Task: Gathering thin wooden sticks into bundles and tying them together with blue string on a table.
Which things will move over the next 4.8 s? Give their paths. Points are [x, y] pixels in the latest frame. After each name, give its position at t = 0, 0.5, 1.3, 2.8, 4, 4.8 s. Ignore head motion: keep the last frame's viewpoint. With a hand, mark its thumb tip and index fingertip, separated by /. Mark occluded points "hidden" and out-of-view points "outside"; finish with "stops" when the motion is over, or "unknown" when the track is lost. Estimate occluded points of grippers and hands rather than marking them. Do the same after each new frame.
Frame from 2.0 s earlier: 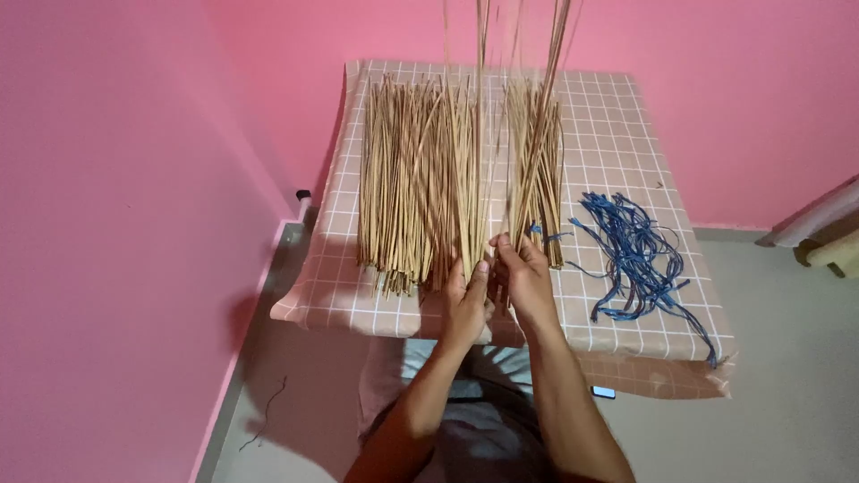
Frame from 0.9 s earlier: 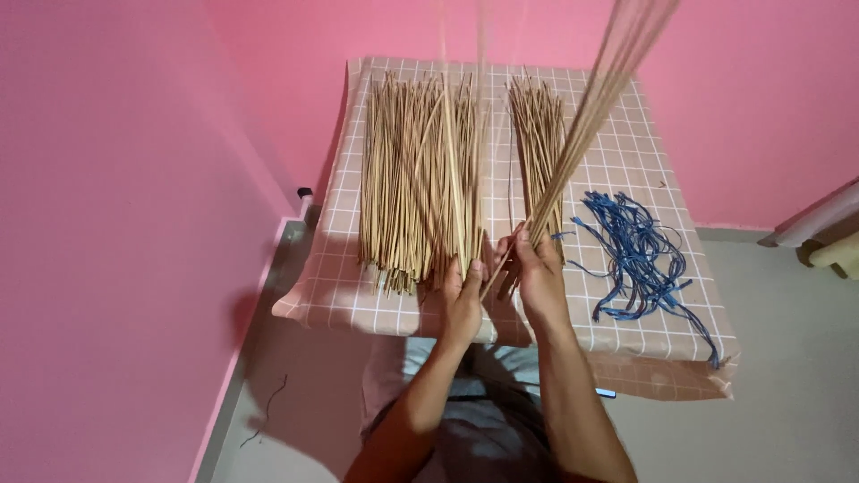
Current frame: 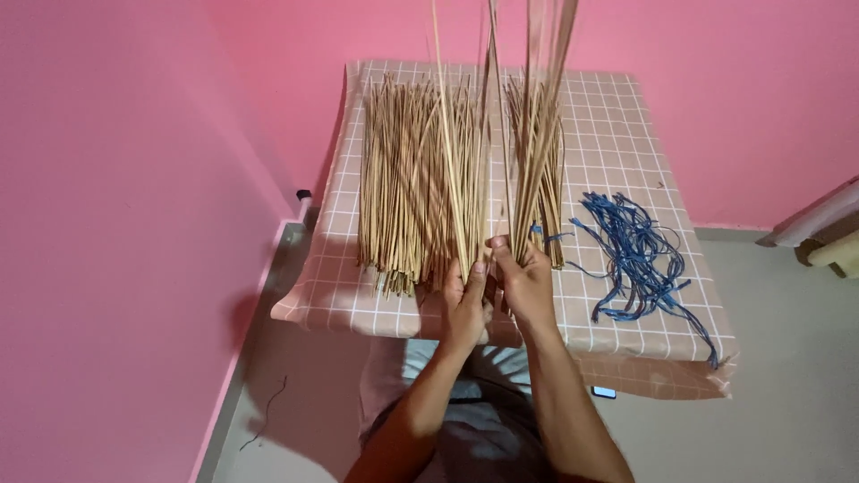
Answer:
bundle of thin wooden sticks: [541, 141] [556, 140] [592, 139] [546, 141] [593, 139] [597, 137]
small handful of thin wooden sticks: [458, 168] [458, 167] [458, 167] [472, 168] [493, 162] hidden
left hand: [479, 264]/[483, 254] [480, 267]/[484, 261] [471, 267]/[480, 268] [479, 263]/[465, 248] [482, 271]/[492, 266] [469, 267]/[476, 273]
right hand: [499, 240]/[489, 245] [511, 236]/[503, 249] [527, 229]/[521, 244] [508, 236]/[501, 249] [537, 228]/[522, 246] [528, 229]/[519, 244]

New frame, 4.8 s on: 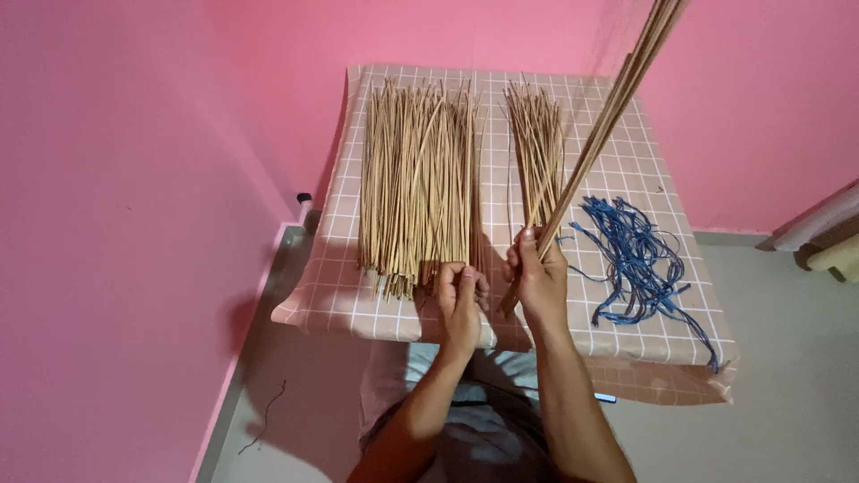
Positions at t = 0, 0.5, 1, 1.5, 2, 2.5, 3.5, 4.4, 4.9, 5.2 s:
bundle of thin wooden sticks: [595, 141] [537, 141] [530, 142] [561, 134] [594, 135] [640, 144] [509, 138] [477, 134] [550, 141] [539, 141]
small handful of thin wooden sticks: hidden hidden hidden hidden hidden hidden [422, 183] [419, 184] [465, 204] [471, 208]
left hand: [468, 269]/[475, 276] [492, 286]/[490, 282] [546, 233]/[516, 144] [591, 177]/[580, 165] [603, 201]/[570, 217] [443, 213]/[430, 220] [425, 180]/[433, 191] [426, 214]/[438, 212] [471, 255]/[471, 250] [470, 259]/[479, 246]
right hand: [527, 232]/[517, 247] [494, 249]/[491, 247] [497, 247]/[501, 263] [497, 248]/[496, 244] [502, 249]/[506, 237] [520, 245]/[523, 278] [472, 245]/[485, 272] [464, 227]/[470, 255] [480, 246]/[474, 243] [482, 244]/[476, 247]

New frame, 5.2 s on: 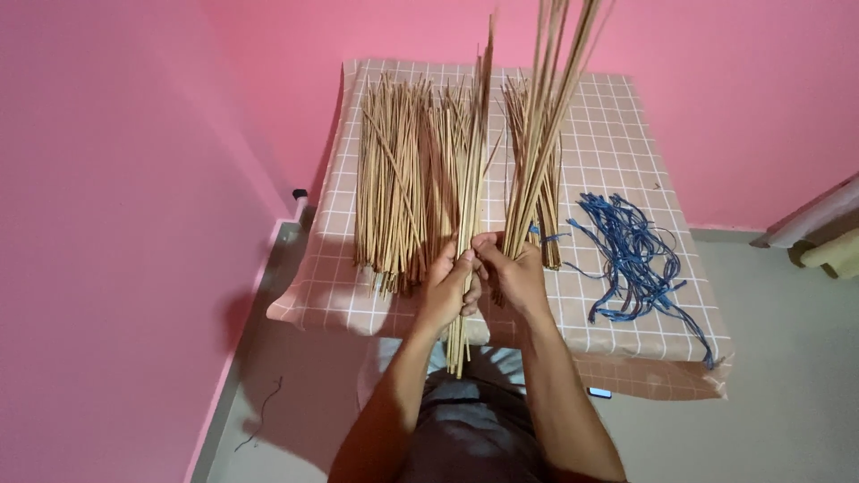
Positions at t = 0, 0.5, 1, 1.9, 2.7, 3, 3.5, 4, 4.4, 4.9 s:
bundle of thin wooden sticks: [540, 137] [561, 134] [537, 135] [563, 138] [576, 131] [528, 136] [567, 131] [532, 137] [519, 133] [534, 131]
small handful of thin wooden sticks: [470, 204] [450, 204] [469, 210] [461, 212] [457, 199] [465, 200] [453, 204] [462, 209] [462, 211] [448, 209]
left hand: [469, 255]/[478, 242] [456, 245]/[462, 243] [476, 261]/[456, 234] [472, 262]/[443, 237] [470, 242]/[443, 222] [480, 246]/[447, 225] [460, 235]/[465, 234] [475, 251]/[439, 229] [469, 251]/[455, 231] [453, 237]/[454, 229]
right hand: [482, 241]/[475, 243] [517, 225]/[507, 233] [482, 243]/[475, 250] [500, 234]/[491, 239] [516, 214]/[505, 231] [481, 229]/[475, 239] [515, 218]/[503, 226] [480, 232]/[472, 234] [486, 227]/[482, 240] [499, 214]/[494, 221]

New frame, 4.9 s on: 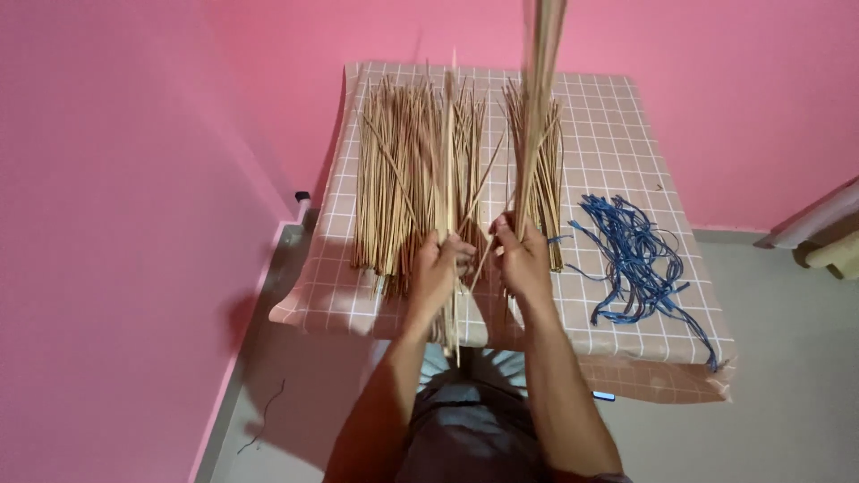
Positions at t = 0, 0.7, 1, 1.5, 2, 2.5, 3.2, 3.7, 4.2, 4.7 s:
bundle of thin wooden sticks: [532, 134] [592, 137] [559, 134] [568, 137] [578, 135] [567, 136] [430, 141] [399, 148] [363, 214] [390, 221]
left hand: [453, 240]/[453, 232] [473, 170]/[444, 145] [561, 223]/[568, 161] [585, 196]/[578, 189] [586, 193]/[582, 181] [577, 201]/[569, 202] [498, 206]/[495, 244] [470, 197]/[467, 244] [480, 253]/[495, 200] [492, 232]/[490, 226]
right hand: [498, 217]/[493, 224] [504, 220]/[505, 248] [484, 242]/[486, 250] [482, 256]/[485, 245] [484, 253]/[493, 235] [480, 257]/[480, 246] [480, 274]/[480, 272] [484, 272]/[482, 276] [500, 249]/[509, 244] [516, 261]/[519, 242]

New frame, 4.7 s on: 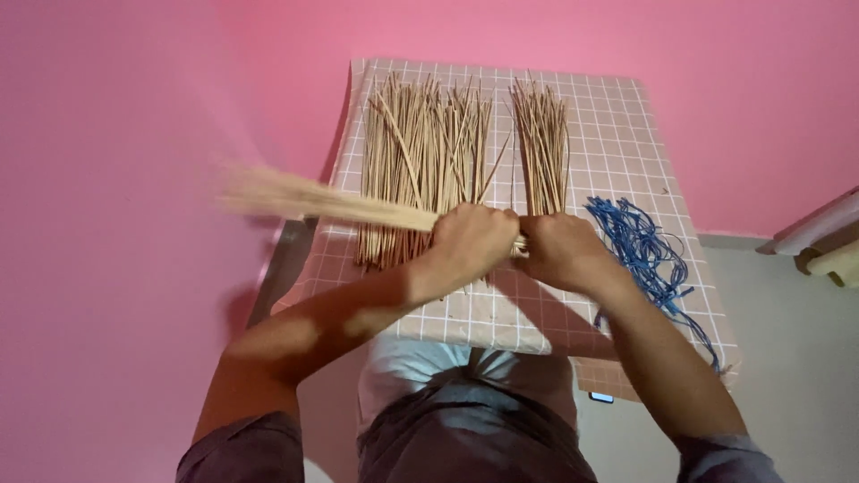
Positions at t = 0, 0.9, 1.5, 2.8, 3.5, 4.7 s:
bundle of thin wooden sticks: [396, 216] [404, 204] [404, 202] [420, 208] [415, 211] [403, 205]
piece of blue string: hidden [621, 181] [638, 181] [566, 204] [539, 225] [516, 250]
left hand: [498, 229]/[497, 224] [506, 222]/[507, 201] [512, 221]/[506, 202] [509, 234]/[542, 169] [495, 241]/[519, 199] [496, 234]/[498, 236]
right hand: [522, 259]/[525, 240] [624, 175]/[621, 175] [643, 170]/[645, 170] [579, 202]/[586, 179] [555, 222]/[560, 214] [505, 291]/[500, 287]

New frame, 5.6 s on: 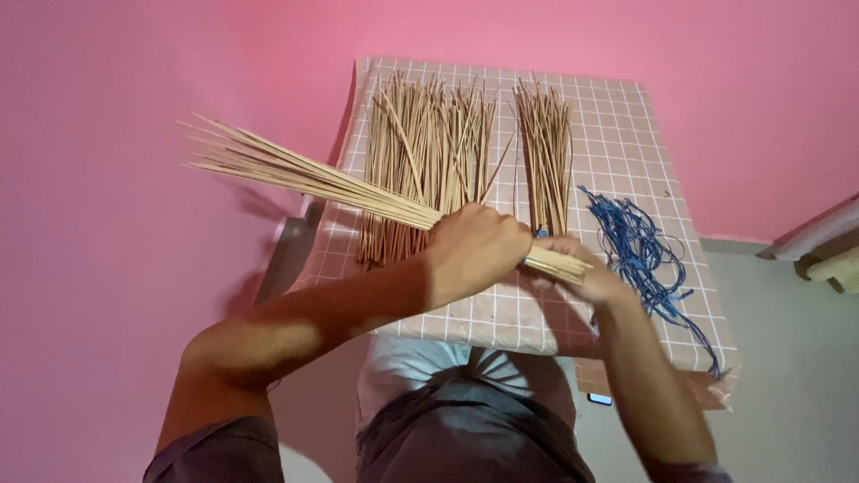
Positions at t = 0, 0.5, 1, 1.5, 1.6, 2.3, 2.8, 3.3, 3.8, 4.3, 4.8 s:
bundle of thin wooden sticks: [403, 211] [407, 188] [582, 130] [526, 233] [519, 234] [495, 252] [491, 252] stops
piece of blue string: [526, 255] [542, 230] [663, 161] [537, 247] [531, 260] [501, 290] [494, 305] [498, 301] [494, 301] [489, 301] [489, 308]
left hand: [502, 247]/[500, 249] [524, 213]/[520, 205] [695, 148]/[676, 134] [520, 249]/[545, 228] [517, 249]/[530, 243] [497, 276]/[501, 258] [495, 298]/[496, 233] [502, 304]/[502, 291] [495, 295]/[493, 296] [493, 290]/[489, 290] [496, 295]/[496, 293]
right hand: [525, 259]/[517, 265] [549, 217]/[555, 214] [661, 187]/[666, 190] [555, 268]/[560, 264] [552, 270]/[553, 266] [518, 288]/[514, 274] [507, 302]/[501, 291] [503, 300]/[501, 287] [501, 300]/[499, 286] [507, 293]/[506, 275] [499, 315]/[495, 303]

